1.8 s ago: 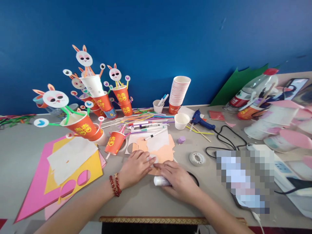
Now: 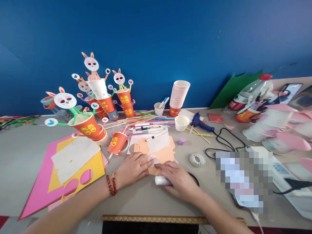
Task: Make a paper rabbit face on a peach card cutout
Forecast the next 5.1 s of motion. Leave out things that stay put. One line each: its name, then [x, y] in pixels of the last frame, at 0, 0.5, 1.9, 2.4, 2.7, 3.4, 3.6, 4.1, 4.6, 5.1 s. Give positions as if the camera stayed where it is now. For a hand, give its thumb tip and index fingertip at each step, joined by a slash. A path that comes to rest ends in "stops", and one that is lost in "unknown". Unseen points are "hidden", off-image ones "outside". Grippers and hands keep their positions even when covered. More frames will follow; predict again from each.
white glue stick: [162, 181] [191, 142] [165, 157] [158, 161] [159, 162] [160, 157] [162, 128] [175, 126] [175, 128] [176, 128]
purple glue stick cap: [182, 141] [182, 141] [150, 149] [149, 154] [151, 155] [152, 149] [156, 122] [177, 122] stops
left hand: [147, 172]/[154, 160] [147, 168]/[153, 160] [146, 147]/[150, 143] [148, 154]/[150, 148] [151, 157]/[152, 149] [153, 155]/[152, 142] [160, 127]/[157, 113] [177, 128]/[180, 117] [177, 131]/[179, 124] [151, 147]/[156, 145]
right hand: [164, 183]/[156, 174] [186, 144]/[185, 137] [157, 159]/[159, 161] [154, 165]/[154, 165] [153, 167]/[154, 167] [153, 165]/[155, 156] [153, 163]/[153, 158] [156, 167]/[155, 171] [158, 161]/[157, 164] [176, 141]/[173, 141]

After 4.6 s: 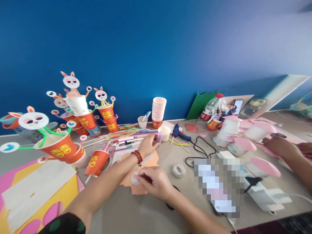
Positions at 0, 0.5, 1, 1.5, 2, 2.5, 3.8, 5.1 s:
white marker with black tip: [140, 149] [140, 149] [140, 149] [140, 149] [140, 149] [145, 153] [154, 168] [147, 172]
left hand: [158, 143]/[160, 136] [133, 163]/[138, 161] [129, 190]/[135, 178] [134, 203]/[138, 185] [130, 165]/[132, 165] [132, 162]/[131, 164] [125, 187]/[133, 184] [126, 190]/[135, 183]
right hand: [140, 177]/[139, 181] [156, 154]/[154, 154] [146, 173]/[142, 173] [146, 174]/[142, 173] [144, 174]/[142, 173] [142, 166]/[141, 163] [142, 168]/[144, 167] [139, 175]/[141, 177]

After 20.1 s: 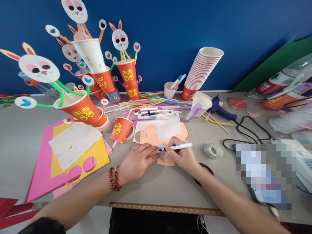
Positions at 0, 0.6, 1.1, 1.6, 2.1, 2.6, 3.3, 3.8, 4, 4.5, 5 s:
white marker with black tip: [178, 147] [178, 147] [178, 147] [178, 147] [178, 147] [178, 146] [180, 146] [184, 144] [186, 145] [182, 138] [181, 144]
right hand: [168, 148]/[170, 151] [168, 148]/[170, 151] [168, 148]/[171, 151] [168, 148]/[170, 151] [168, 148]/[171, 152] [169, 148]/[171, 151] [170, 147]/[172, 151] [172, 143]/[173, 143] [173, 146]/[173, 145] [171, 140]/[171, 140] [171, 146]/[172, 149]

